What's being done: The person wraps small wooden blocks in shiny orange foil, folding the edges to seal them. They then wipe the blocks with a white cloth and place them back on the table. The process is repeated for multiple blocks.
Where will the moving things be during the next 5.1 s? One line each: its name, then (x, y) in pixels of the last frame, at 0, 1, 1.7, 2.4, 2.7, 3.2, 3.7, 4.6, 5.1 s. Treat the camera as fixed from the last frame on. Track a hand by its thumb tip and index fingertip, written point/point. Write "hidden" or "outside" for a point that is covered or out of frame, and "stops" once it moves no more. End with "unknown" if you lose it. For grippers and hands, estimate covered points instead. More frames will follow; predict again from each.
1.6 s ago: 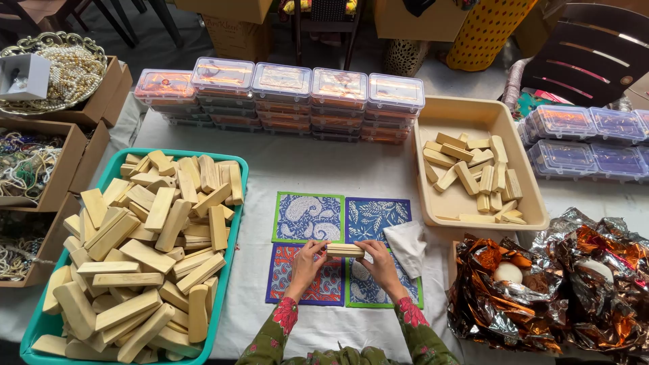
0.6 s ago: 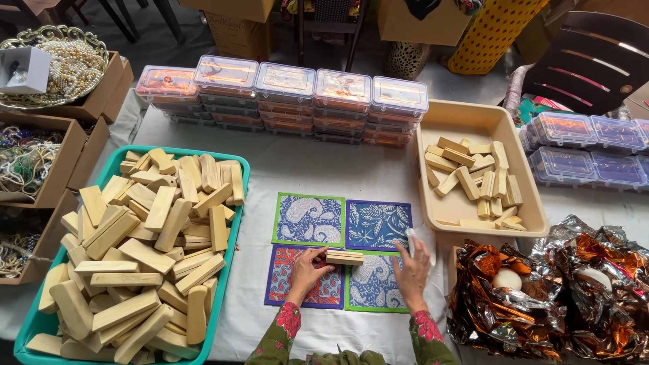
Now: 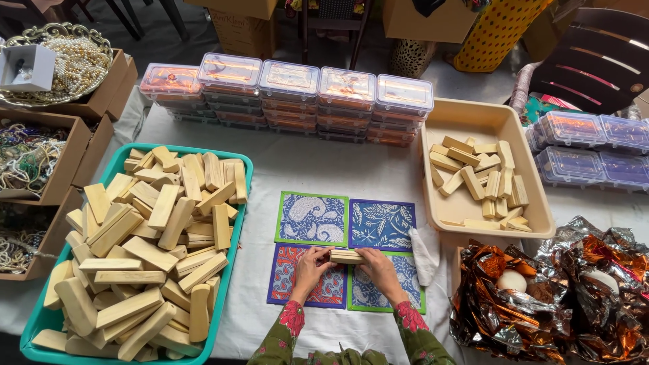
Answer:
crumpled silver-sided foil sheet: hidden hidden hidden hidden hidden hidden hidden (425, 266) (409, 271)
crumpled orange foil sheet: (506, 288) (506, 288) (506, 288) (506, 288) (503, 281) (502, 277) (508, 270) (470, 273) (516, 272)
left hand: (335, 265)/(334, 247) (341, 270)/(329, 238) (340, 265)/(332, 244) (337, 258)/(333, 246) (335, 254)/(333, 247) (334, 253)/(333, 247) (331, 251)/(330, 246) (410, 253)/(410, 242) (398, 263)/(395, 254)
right hand: (360, 267)/(356, 248) (382, 271)/(395, 247) (405, 284)/(415, 261) (505, 269)/(516, 268) (487, 268)/(496, 266) (495, 261)/(502, 256) (545, 248)/(550, 247) (489, 258)/(492, 251) (564, 285)/(567, 287)

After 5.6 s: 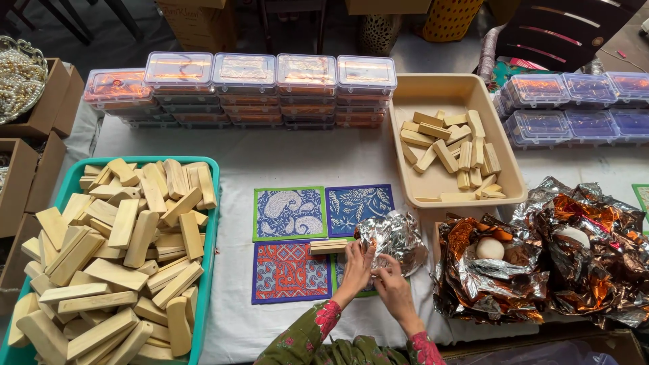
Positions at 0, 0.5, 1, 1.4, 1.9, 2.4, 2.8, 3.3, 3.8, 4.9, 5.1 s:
orange and silver foil sheet: hidden hidden hidden hidden hidden (497, 241) (491, 245) (496, 244) (503, 248) (355, 262) (349, 254)
crumpled silver-sided foil sheet: (393, 243) (399, 247) (432, 210) (447, 210) (498, 232) (490, 251) stops
round white stone: (490, 248) (490, 245) (490, 242) (500, 235) (505, 257) (463, 261) stops
left hand: (373, 250)/(360, 237) (378, 253)/(361, 224) (400, 224)/(381, 199) (416, 225)/(397, 201) (478, 253)/(449, 236) (403, 267)/(395, 256) (340, 265)/(335, 259) (351, 274)/(354, 260) (342, 272)/(345, 263) (335, 261)/(315, 234) (332, 249)/(323, 234)
right hand: (377, 278)/(375, 270) (468, 243)/(475, 235) (487, 239)/(501, 242) (487, 236)/(513, 236) (491, 265)/(521, 253) (500, 238)/(508, 239) (502, 246)/(511, 247) (524, 248)/(531, 248) (547, 247)/(551, 244) (389, 230)/(389, 226) (373, 240)/(385, 223)

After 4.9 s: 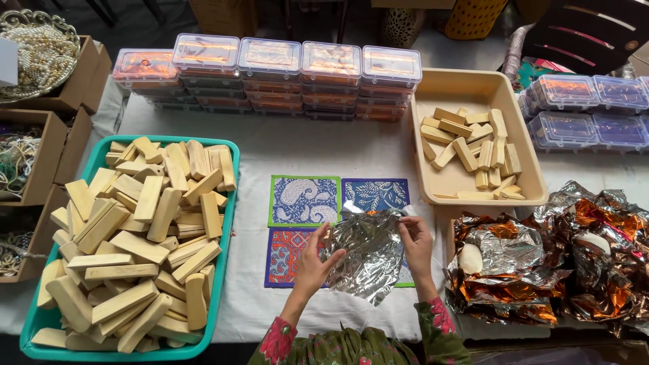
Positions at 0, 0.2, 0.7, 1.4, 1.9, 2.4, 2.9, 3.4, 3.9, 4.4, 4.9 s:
small stack of wooden blocks: hidden hidden hidden hidden hidden (339, 238) (345, 238) (364, 222) (348, 245) stops
orange and silver foil sheet: (365, 253) (359, 245) (356, 240) (354, 225) (348, 224) (311, 205) (306, 206) (340, 226) stops
left hand: (345, 250)/(327, 223) (343, 239)/(334, 224) (329, 236)/(337, 226) (332, 245)/(321, 220) (350, 268)/(342, 231) (307, 243)/(320, 222) (313, 242)/(326, 223) (357, 269)/(364, 243) (324, 258)/(326, 237) (330, 256)/(330, 234) (330, 253)/(328, 233)
right hand: (400, 224)/(401, 220) (383, 233)/(396, 216) (377, 240)/(382, 219) (382, 234)/(391, 211) (373, 236)/(375, 218) (350, 244)/(354, 216) (356, 249)/(351, 233) (369, 238)/(373, 218) (358, 254)/(355, 237) (354, 253)/(350, 235) (351, 260)/(346, 235)

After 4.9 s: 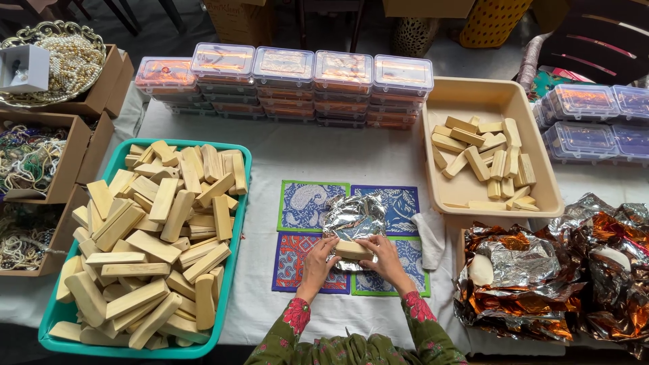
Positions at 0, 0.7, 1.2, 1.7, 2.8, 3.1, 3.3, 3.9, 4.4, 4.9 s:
left hand: (339, 258)/(337, 237) (341, 260)/(337, 240) (342, 260)/(337, 241) (334, 262)/(317, 235) (354, 262)/(351, 238) (351, 258)/(351, 239) (357, 275)/(357, 261) (355, 256)/(354, 241) (358, 253)/(353, 238) (358, 257)/(354, 232)
right hand: (360, 265)/(356, 240) (364, 264)/(362, 240) (365, 263)/(364, 239) (366, 261)/(365, 238) (368, 261)/(367, 239) (368, 262)/(367, 240) (369, 260)/(367, 239) (362, 262)/(368, 235) (368, 260)/(364, 239) (369, 250)/(367, 241)

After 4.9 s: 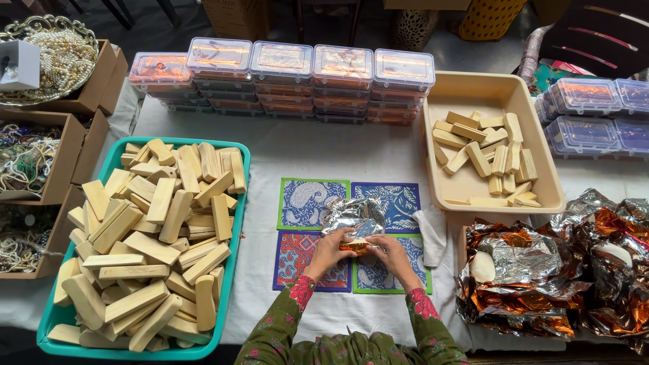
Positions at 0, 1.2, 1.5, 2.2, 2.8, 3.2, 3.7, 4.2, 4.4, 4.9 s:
left hand: (357, 255)/(353, 230) (354, 250)/(351, 238) (353, 248)/(352, 236) (348, 245)/(347, 232) (350, 245)/(347, 235) (349, 244)/(348, 233) (347, 247)/(348, 229) (345, 250)/(347, 234) (346, 258)/(346, 233) (318, 245)/(310, 239)
right hand: (368, 247)/(366, 238) (356, 257)/(356, 240) (356, 251)/(355, 235) (364, 232)/(381, 212) (350, 258)/(353, 234) (363, 244)/(374, 223) (360, 247)/(353, 226) (360, 251)/(350, 229) stops

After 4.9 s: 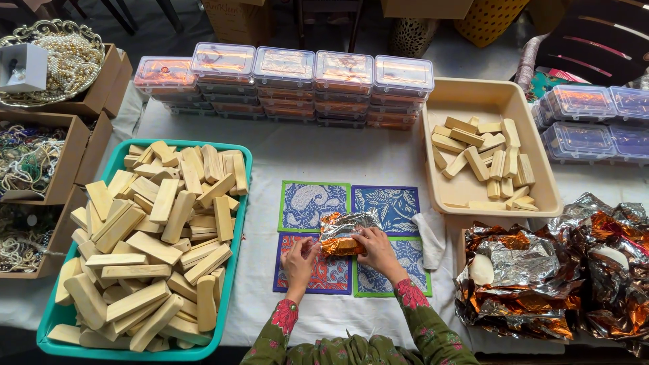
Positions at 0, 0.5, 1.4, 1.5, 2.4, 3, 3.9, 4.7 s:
left hand: (320, 246)/(311, 240) (328, 256)/(317, 244) (350, 258)/(349, 241) (350, 258)/(347, 245) (348, 252)/(346, 239) (347, 244)/(343, 230) (346, 245)/(335, 238) (341, 247)/(341, 235)
right hand: (360, 257)/(354, 234) (360, 256)/(354, 233) (359, 258)/(355, 236) (358, 260)/(352, 239) (360, 253)/(358, 236) (358, 244)/(361, 230) (370, 234)/(391, 218) (366, 236)/(361, 233)

